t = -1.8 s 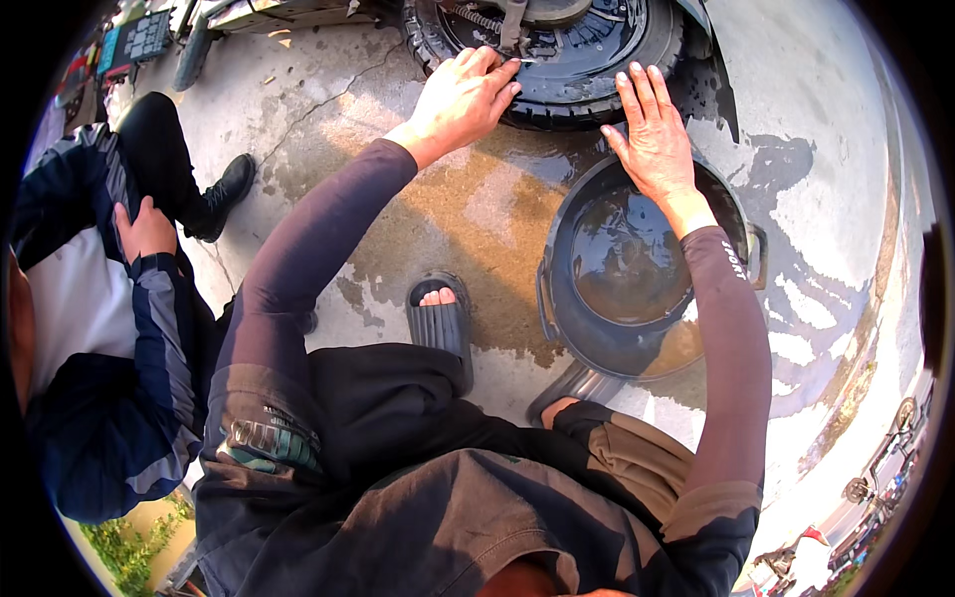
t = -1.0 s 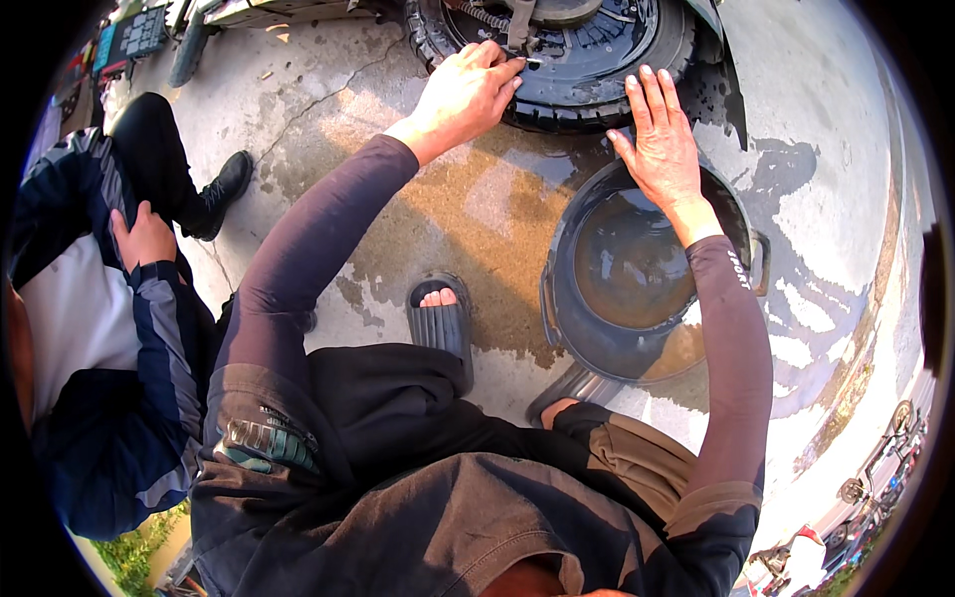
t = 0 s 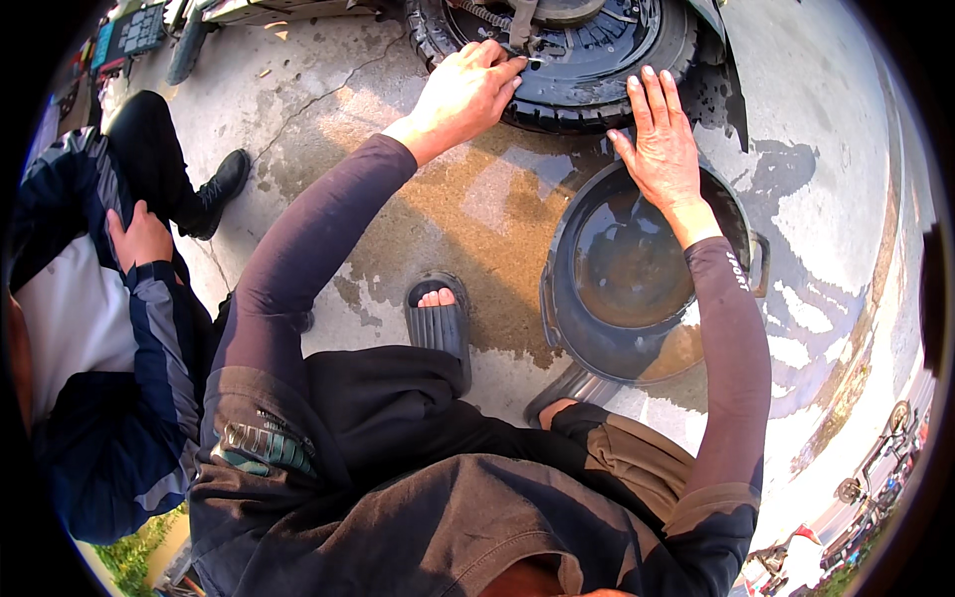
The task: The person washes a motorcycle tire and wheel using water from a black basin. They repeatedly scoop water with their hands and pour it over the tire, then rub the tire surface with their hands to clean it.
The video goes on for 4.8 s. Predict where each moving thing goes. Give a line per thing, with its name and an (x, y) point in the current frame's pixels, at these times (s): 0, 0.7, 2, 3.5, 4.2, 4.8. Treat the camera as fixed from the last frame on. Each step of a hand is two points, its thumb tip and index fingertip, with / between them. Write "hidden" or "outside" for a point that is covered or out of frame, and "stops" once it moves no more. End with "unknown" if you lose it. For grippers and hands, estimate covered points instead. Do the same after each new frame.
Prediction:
black motorcycle wheel with tire: (552, 48) (552, 48) (546, 48) (550, 44) (550, 28) (546, 34)
left hand: (516, 80)/(523, 61) (519, 89)/(523, 61) (479, 138)/(482, 75) (619, 161)/(632, 104) (553, 157)/(580, 107) (650, 148)/(664, 90)
right hand: (615, 131)/(632, 77) (614, 131)/(631, 78) (542, 164)/(539, 111) (697, 195)/(678, 187) (643, 86)/(602, 77) (693, 271)/(683, 266)

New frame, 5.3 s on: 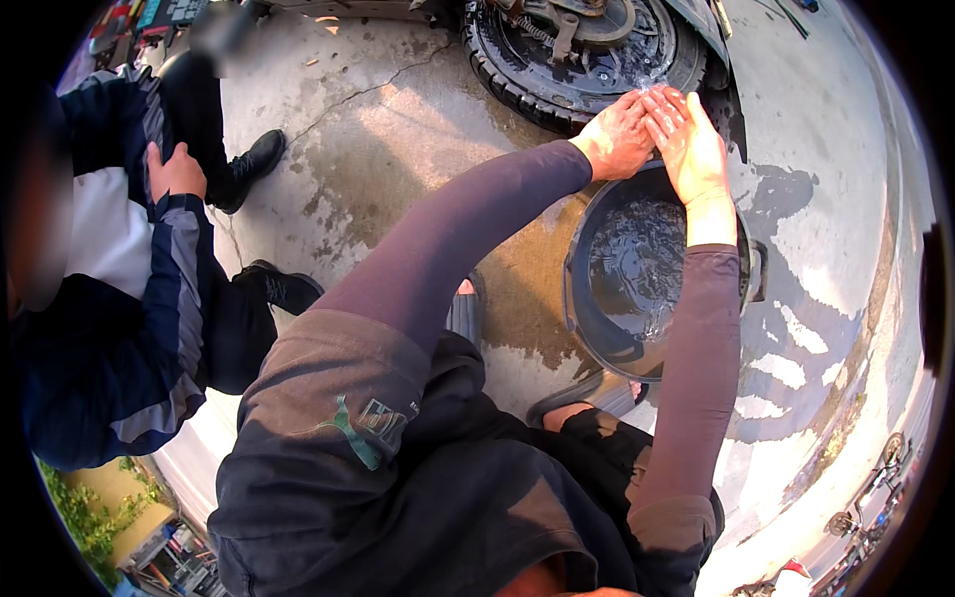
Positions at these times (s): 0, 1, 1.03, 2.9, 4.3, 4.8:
black motorcycle wheel with tire: (583, 51) (601, 60) (605, 63) (581, 84) (581, 84) (596, 107)
left hand: (642, 150)/(663, 118) (536, 161)/(561, 121) (547, 162)/(572, 122) (584, 204)/(618, 181) (556, 187)/(582, 174) (522, 92)/(527, 114)
right hand: (694, 93)/(660, 87) (665, 305)/(678, 281) (661, 308)/(674, 283) (668, 249)/(655, 242) (683, 129)/(654, 118) (711, 210)/(702, 208)

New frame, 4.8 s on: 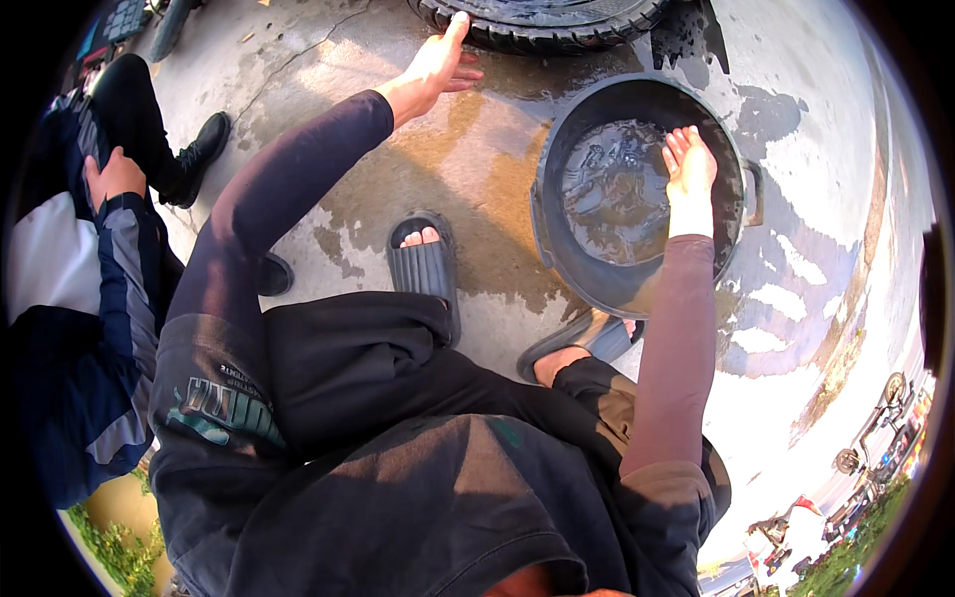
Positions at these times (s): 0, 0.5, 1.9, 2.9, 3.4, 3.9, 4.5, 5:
black motorcycle wheel with tire: (545, 18) (548, 15) outside outside outside outside outside outside
left hand: (462, 18)/(472, 42) outside (462, 19)/(476, 28) (456, 9)/(482, 33) (501, 24)/(515, 53) (515, 8)/(454, 12) (574, 47)/(562, 51) (504, 17)/(494, 40)
right hand: (691, 127)/(682, 127) (690, 201)/(678, 202) (686, 125)/(664, 125) (560, 11)/(520, 14) (595, 5)/(577, 15) (621, 68)/(603, 73) (695, 179)/(680, 182) outside

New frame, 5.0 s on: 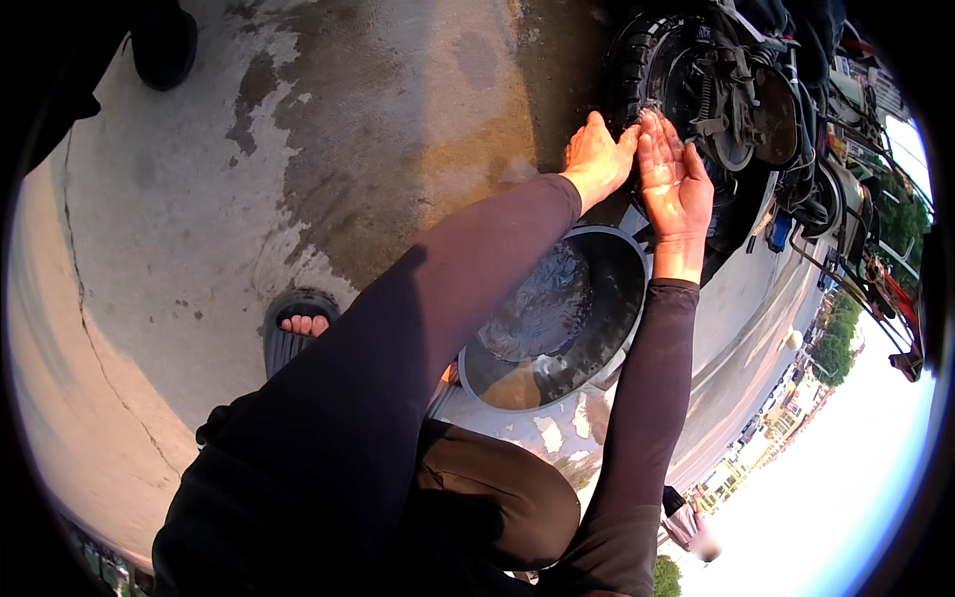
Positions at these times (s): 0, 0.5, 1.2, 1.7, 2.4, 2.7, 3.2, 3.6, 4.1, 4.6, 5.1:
black motorcycle wheel with tire: (689, 112) (681, 108) (687, 128) (688, 123) (696, 143) (694, 143) (695, 128) (692, 124) (690, 148) (696, 140) (697, 161)
left hand: (636, 130)/(592, 118) (646, 156)/(594, 156) (643, 157)/(593, 151) (627, 131)/(623, 152) (644, 142)/(595, 139) (644, 168)/(607, 178) (635, 164)/(608, 172) (633, 158)/(602, 154) (554, 176)/(533, 170) (510, 151)/(499, 138) (518, 153)/(505, 138)
right hand: (692, 142)/(665, 118) (691, 198)/(672, 177) (575, 321)/(564, 317) (675, 179)/(661, 151) (630, 275)/(612, 260) (565, 335)/(550, 327) (692, 181)/(673, 153) (689, 160)/(662, 143) (663, 232)/(678, 197) (651, 224)/(668, 185) (618, 194)/(639, 159)

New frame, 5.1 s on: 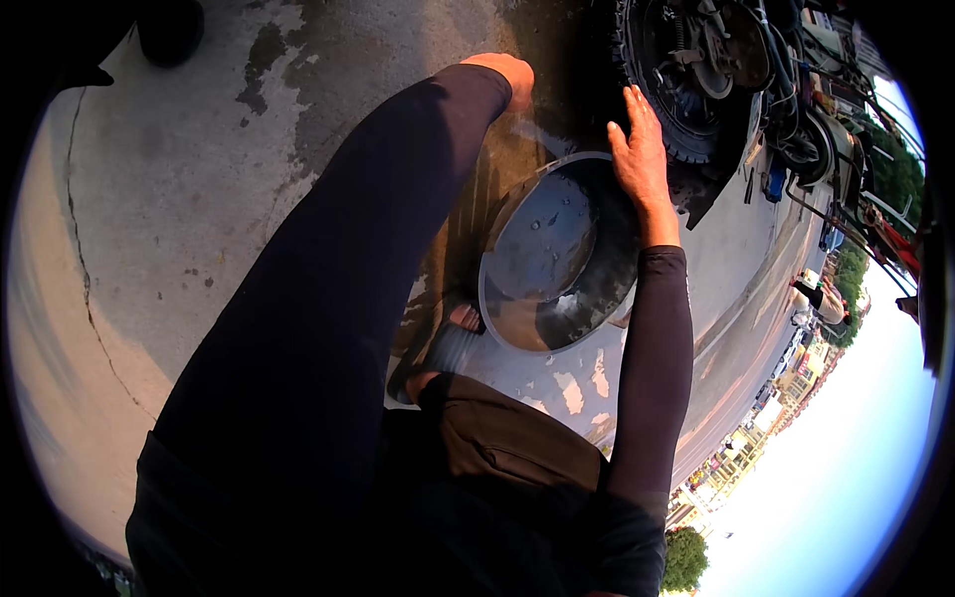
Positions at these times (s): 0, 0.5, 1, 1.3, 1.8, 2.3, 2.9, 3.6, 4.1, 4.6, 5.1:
black motorcycle wheel with tire: (679, 63) (681, 52) (681, 52) (681, 52) (681, 52) (682, 78) (682, 70) (674, 72) (659, 41) (661, 36) (672, 44)
left hand: (518, 97)/(504, 87) (508, 97)/(493, 88) (470, 79)/(472, 76) (486, 87)/(477, 79) (480, 78)/(482, 73) (478, 70)/(475, 64) (531, 75)/(510, 66) (602, 27)/(621, 55) (582, 15)/(580, 29) (592, 18)/(582, 22) (630, 106)/(622, 63)
right hand: (616, 127)/(631, 92) (568, 273)/(554, 272) (678, 92)/(661, 70) (669, 65)/(645, 54) (680, 106)/(660, 97) (689, 148)/(692, 138) (676, 158)/(693, 141) (670, 160)/(690, 142) (640, 110)/(639, 73) (637, 102)/(636, 59) (631, 107)/(642, 80)

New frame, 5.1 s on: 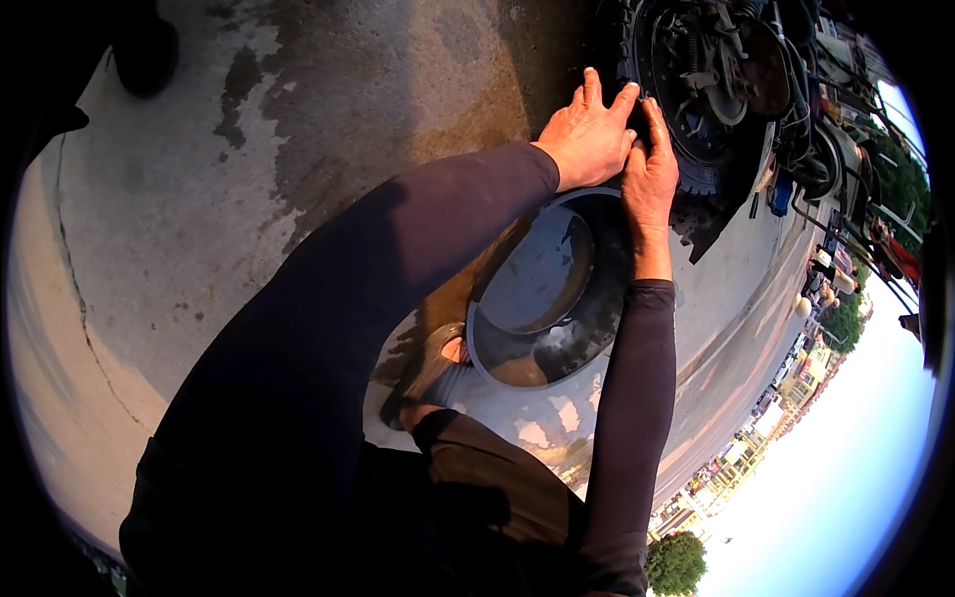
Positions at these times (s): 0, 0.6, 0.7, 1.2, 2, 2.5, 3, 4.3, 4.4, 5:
black motorcycle wheel with tire: (689, 87) (687, 87) (687, 87) (687, 87) (687, 87) (687, 87) (689, 107) (695, 81) stops
left hand: (633, 134)/(627, 85) (536, 122)/(518, 103) (541, 123)/(523, 101) (530, 113)/(516, 92) (519, 104)/(502, 81) (508, 110)/(496, 87) (491, 104)/(483, 81) (598, 73)/(606, 39) (598, 71)/(606, 38) (589, 76)/(591, 55)
right hand: (635, 135)/(647, 104) (554, 299)/(539, 297) (548, 280)/(541, 276) (694, 67)/(666, 45) (669, 98)/(646, 91) (666, 199)/(673, 183) (663, 200)/(670, 167) (556, 294)/(553, 291) (555, 295)/(553, 291) (552, 309)/(544, 304)

